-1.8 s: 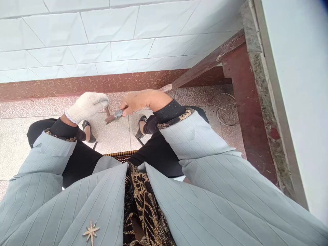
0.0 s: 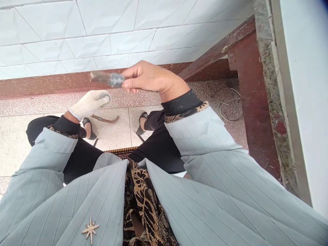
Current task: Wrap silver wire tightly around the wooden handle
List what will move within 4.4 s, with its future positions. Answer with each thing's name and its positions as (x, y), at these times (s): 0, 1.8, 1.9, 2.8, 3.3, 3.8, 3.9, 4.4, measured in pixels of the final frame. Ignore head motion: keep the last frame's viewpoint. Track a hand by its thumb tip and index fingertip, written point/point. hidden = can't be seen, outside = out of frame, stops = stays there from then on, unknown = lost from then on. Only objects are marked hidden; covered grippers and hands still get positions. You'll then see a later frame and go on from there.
wooden handle wrapped with wire: (128, 81) (125, 106) (129, 89) (124, 88) (131, 107) (136, 71) (136, 74) (125, 111)
small coil of silver wire: (105, 98) (104, 97) (109, 104) (110, 103) (107, 106) (110, 102) (111, 104) (104, 97)
left hand: (107, 100)/(110, 105) (108, 99)/(108, 104) (112, 105)/(111, 110) (111, 105)/(111, 108) (109, 106)/(109, 110) (111, 104)/(113, 108) (112, 107)/(113, 110) (105, 98)/(107, 102)
right hand: (120, 89)/(126, 93) (121, 109)/(126, 107) (122, 95)/(127, 96) (116, 95)/(127, 95) (124, 114)/(131, 113) (121, 73)/(132, 79) (123, 81)/(133, 84) (120, 116)/(128, 114)

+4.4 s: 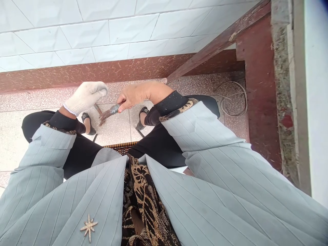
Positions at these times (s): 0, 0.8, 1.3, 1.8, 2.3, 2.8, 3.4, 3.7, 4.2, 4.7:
wooden handle wrapped with wire: (125, 105) (128, 103) (134, 68) (127, 103) (131, 66) (125, 93) (132, 76) (128, 103) (129, 75) (128, 84)
small coil of silver wire: (102, 91) (105, 92) (110, 98) (103, 89) (114, 99) (112, 99) (111, 98) (102, 88) (110, 100) (101, 89)
curved brown stick: (99, 112) (103, 113) (104, 116) (112, 117) (110, 116) (107, 117) (104, 117) (106, 115) (106, 116) (107, 113)
left hand: (104, 92)/(106, 96) (106, 93)/(108, 97) (110, 100)/(112, 104) (104, 91)/(106, 95) (114, 101)/(115, 105) unknown
right hand: (119, 111)/(128, 109) (124, 109)/(131, 108) (121, 71)/(132, 76) (121, 109)/(130, 108) (118, 70)/(127, 75) (118, 100)/(129, 100) (121, 82)/(128, 82) (124, 108)/(130, 106) (121, 83)/(124, 84) (121, 81)/(120, 83)

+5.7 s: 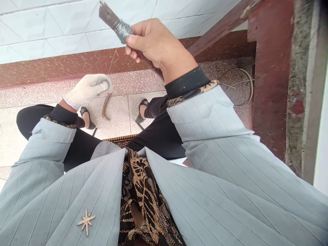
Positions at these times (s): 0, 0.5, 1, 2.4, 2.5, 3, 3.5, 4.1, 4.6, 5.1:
wooden handle wrapped with wire: (129, 90) (131, 96) (133, 53) (132, 92) (130, 75) (130, 92) (133, 54) (134, 47) (130, 61) (135, 84)
small coil of silver wire: (105, 85) (103, 86) (107, 90) (104, 90) (106, 93) (106, 88) (109, 90) (108, 88) (104, 81) (104, 88)
left hand: (106, 87)/(108, 92) (104, 88)/(106, 92) (106, 90)/(108, 94) (106, 91)/(106, 95) (109, 94)/(108, 99) (108, 88)/(108, 91) (109, 90)/(111, 95) (107, 88)/(110, 92) (105, 82)/(107, 88) (105, 89)/(108, 93)

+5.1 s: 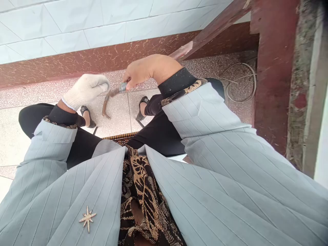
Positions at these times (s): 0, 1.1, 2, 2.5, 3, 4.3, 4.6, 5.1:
wooden handle wrapped with wire: (134, 81) hidden (137, 58) (133, 74) (133, 98) (133, 75) (132, 92) (129, 68)
small coil of silver wire: (103, 86) (109, 96) (110, 97) (103, 88) (106, 95) (108, 92) (103, 88) (108, 95)
curved brown stick: (105, 105) (102, 112) (102, 113) (105, 106) (104, 108) (101, 111) (100, 111) (104, 110)
left hand: (104, 87)/(107, 92) (111, 96)/(112, 100) (110, 98)/(113, 102) (105, 90)/(107, 95) (107, 95)/(109, 100) (107, 95)/(111, 99) (104, 89)/(107, 94) (110, 99)/(110, 103)

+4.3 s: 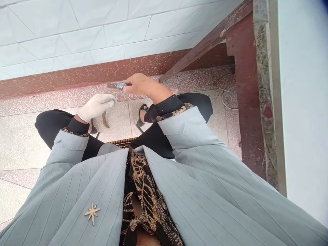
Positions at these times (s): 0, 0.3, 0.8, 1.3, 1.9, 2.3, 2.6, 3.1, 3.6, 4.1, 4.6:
wooden handle wrapped with wire: (133, 87) (132, 102) (130, 83) (130, 102) (132, 77) (129, 108) (131, 81) (134, 74) (132, 107) (136, 75) (135, 75)
small coil of silver wire: (111, 102) (107, 98) (111, 104) (116, 112) (112, 101) (110, 102) (113, 105) (109, 97) (108, 99) (112, 102) (108, 96)
curved brown stick: (105, 118) (104, 117) (107, 117) (109, 123) (109, 115) (108, 121) (108, 118) (108, 115) (107, 115) (109, 115) (111, 113)
left hand: (111, 104)/(114, 107) (108, 99)/(110, 103) (113, 107)/(112, 111) (116, 115)/(114, 118) (113, 101)/(114, 105) (112, 103)/(112, 106) (113, 105)/(115, 108) (111, 99)/(113, 103) (109, 101)/(112, 104) (113, 105)/(114, 108) (109, 98)/(110, 102)
right hand: (124, 92)/(128, 94) (125, 110)/(130, 109) (116, 80)/(127, 87) (123, 108)/(127, 107) (120, 75)/(127, 82) (123, 110)/(130, 109) (121, 81)/(127, 85) (121, 73)/(127, 80) (127, 110)/(132, 111) (125, 74)/(129, 82) (118, 78)/(124, 85)

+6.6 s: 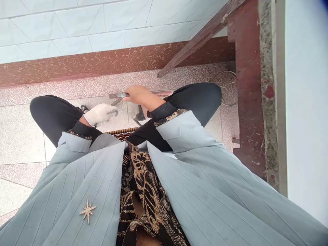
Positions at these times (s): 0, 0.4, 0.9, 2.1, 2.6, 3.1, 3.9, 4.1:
wooden handle wrapped with wire: (134, 95) (129, 105) (134, 96) (133, 76) (132, 105) (128, 86) (132, 79) (134, 96)
small coil of silver wire: (113, 111) (110, 105) (111, 105) (111, 101) (107, 98) (114, 104) (112, 103) (110, 102)
curved brown stick: (116, 102) (115, 109) (115, 118) (108, 114) (106, 115) (113, 112) (104, 116) (108, 114)
left hand: (113, 113)/(114, 116) (111, 106)/(115, 107) (113, 107)/(112, 112) (114, 101)/(114, 105) (109, 100)/(111, 102) (116, 105)/(114, 109) (114, 105)/(116, 108) (111, 104)/(113, 106)
right hand: (122, 101)/(127, 100) (121, 114)/(127, 112) (123, 104)/(129, 102) (120, 68)/(121, 81) (124, 113)/(133, 111) (118, 85)/(122, 88) (121, 81)/(126, 85) (123, 101)/(131, 102)

